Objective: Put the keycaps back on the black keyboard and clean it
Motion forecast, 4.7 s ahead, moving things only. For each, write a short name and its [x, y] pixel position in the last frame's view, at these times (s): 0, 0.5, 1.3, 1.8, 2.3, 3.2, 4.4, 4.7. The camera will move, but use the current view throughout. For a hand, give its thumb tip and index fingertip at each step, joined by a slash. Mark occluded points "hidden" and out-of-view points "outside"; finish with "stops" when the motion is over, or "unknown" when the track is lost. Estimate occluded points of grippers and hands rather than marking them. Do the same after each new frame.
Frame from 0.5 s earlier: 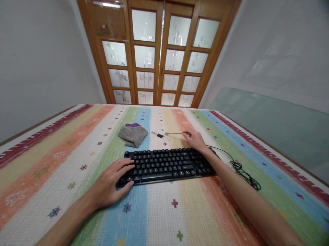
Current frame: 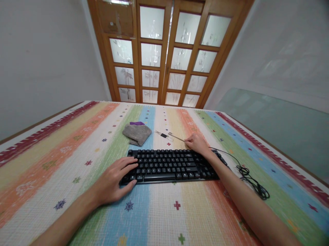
small thin-handled cleaning brush: [178, 138] [166, 133] [164, 136] stops
purple cleaning cloth: [137, 124] [137, 124] [137, 124] [137, 119] [134, 141] [131, 149] [144, 146] [144, 146]
left hand: [133, 178]/[139, 167] [133, 180]/[139, 167] [132, 175]/[136, 164] [132, 172]/[135, 163] [131, 166]/[129, 159] [131, 166]/[130, 163] stops
right hand: [188, 142]/[184, 142] [177, 137]/[176, 141] [136, 122]/[136, 121] [138, 119]/[140, 120] [132, 136]/[134, 137] [129, 152]/[135, 152] [144, 151]/[141, 144] [144, 148]/[143, 147]

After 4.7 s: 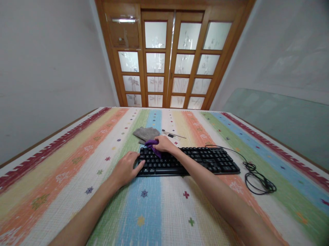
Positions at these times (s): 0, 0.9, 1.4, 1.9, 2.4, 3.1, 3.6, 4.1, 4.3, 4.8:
purple cleaning cloth: [153, 146] [152, 151] [154, 150] [165, 146] [150, 148] [164, 150] [169, 152] [173, 152] stops
left hand: [144, 161]/[142, 158] [144, 161]/[142, 157] [144, 161]/[142, 155] [145, 162]/[145, 152] stops
right hand: [154, 146]/[153, 146] [150, 148]/[148, 146] [158, 151]/[155, 152] [168, 145]/[165, 144] [154, 151]/[151, 152] [169, 148]/[166, 150] [172, 150]/[170, 151] [177, 151]/[175, 153] [180, 151]/[177, 153] [179, 149]/[179, 152]

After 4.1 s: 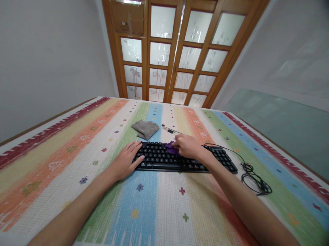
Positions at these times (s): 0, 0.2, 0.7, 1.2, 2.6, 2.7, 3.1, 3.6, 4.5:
purple cleaning cloth: [171, 148] [171, 147] [172, 146] [175, 147] [190, 147] [191, 149] [195, 153] [184, 147] [194, 146]
right hand: [176, 146]/[173, 149] [178, 147]/[175, 149] [178, 145]/[177, 148] [180, 147]/[179, 149] [195, 145]/[192, 147] [195, 148]/[194, 151] [196, 149]/[192, 150] [185, 146]/[183, 148] [200, 150]/[198, 152]

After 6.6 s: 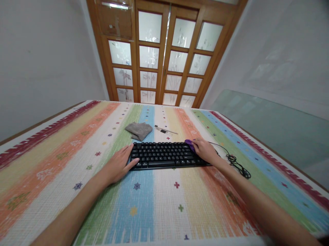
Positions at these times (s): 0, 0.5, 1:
purple cleaning cloth: [190, 145] [199, 140] [197, 147]
right hand: [193, 143]/[191, 145] [202, 137]/[199, 137] [201, 148]/[197, 150]

